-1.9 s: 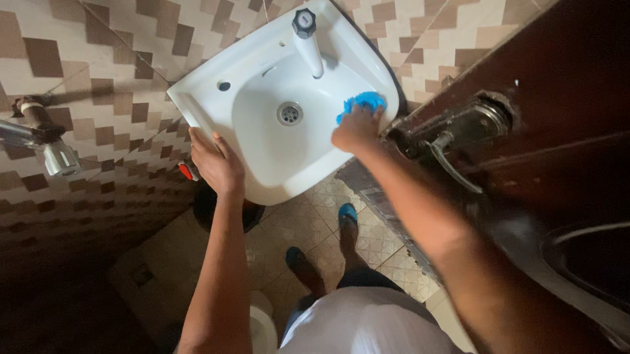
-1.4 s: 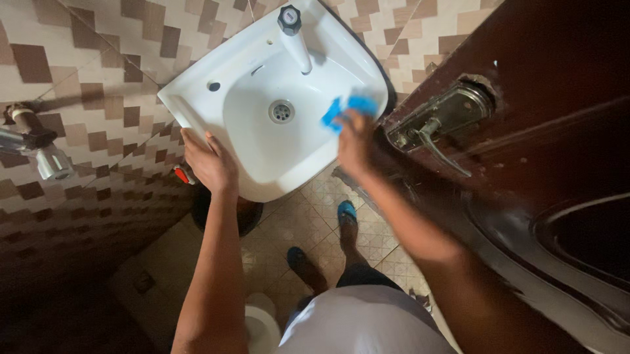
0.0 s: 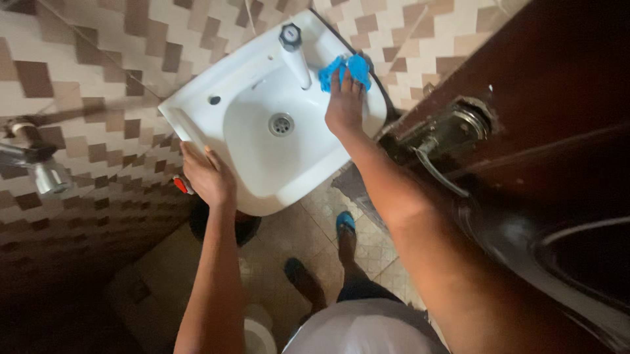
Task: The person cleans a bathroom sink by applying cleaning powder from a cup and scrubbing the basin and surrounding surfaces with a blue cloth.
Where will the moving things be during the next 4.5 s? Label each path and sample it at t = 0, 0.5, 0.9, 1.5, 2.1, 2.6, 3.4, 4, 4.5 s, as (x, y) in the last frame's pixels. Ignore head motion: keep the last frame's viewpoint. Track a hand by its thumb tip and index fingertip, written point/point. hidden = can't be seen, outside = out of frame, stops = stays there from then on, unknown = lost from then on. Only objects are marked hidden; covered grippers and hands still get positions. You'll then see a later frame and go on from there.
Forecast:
blue cloth: (345, 72) (346, 65) (350, 81) (321, 111) (310, 137) stops
left hand: (208, 145)/(181, 145) (203, 146)/(175, 144) (204, 143)/(178, 141) (205, 148)/(182, 146) (238, 119)/(197, 110) (289, 38)/(295, 22) (287, 40)/(288, 42) (286, 40)/(287, 40) (284, 44)/(287, 42)
right hand: (340, 102)/(345, 72) (339, 94)/(339, 67) (344, 107)/(343, 80) (314, 134)/(316, 110) (315, 93)/(309, 95) (302, 84)/(291, 82) (300, 89)/(289, 85) stops

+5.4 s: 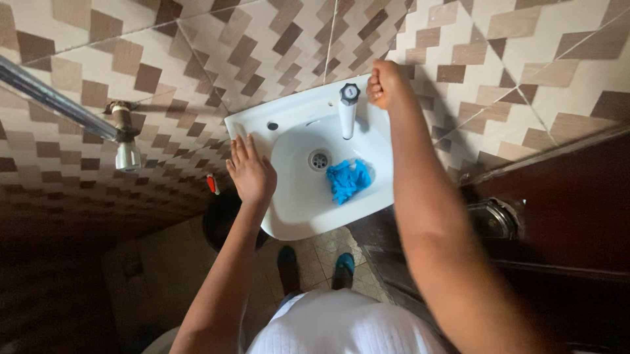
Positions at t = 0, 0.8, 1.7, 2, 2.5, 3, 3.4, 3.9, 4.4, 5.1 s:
blue cloth: (348, 180) (348, 180) (335, 181) (341, 164) (334, 153) (304, 160) (378, 127) (377, 91) (385, 96) (383, 96)
right hand: (375, 63)/(380, 72) (383, 62)/(386, 56) (336, 187)/(345, 170) (340, 172)/(343, 157) (327, 158)/(343, 147) (300, 181)/(302, 167) (369, 150)/(372, 137) (371, 115)/(367, 101) (372, 110)/(373, 101) (380, 114)/(375, 104)

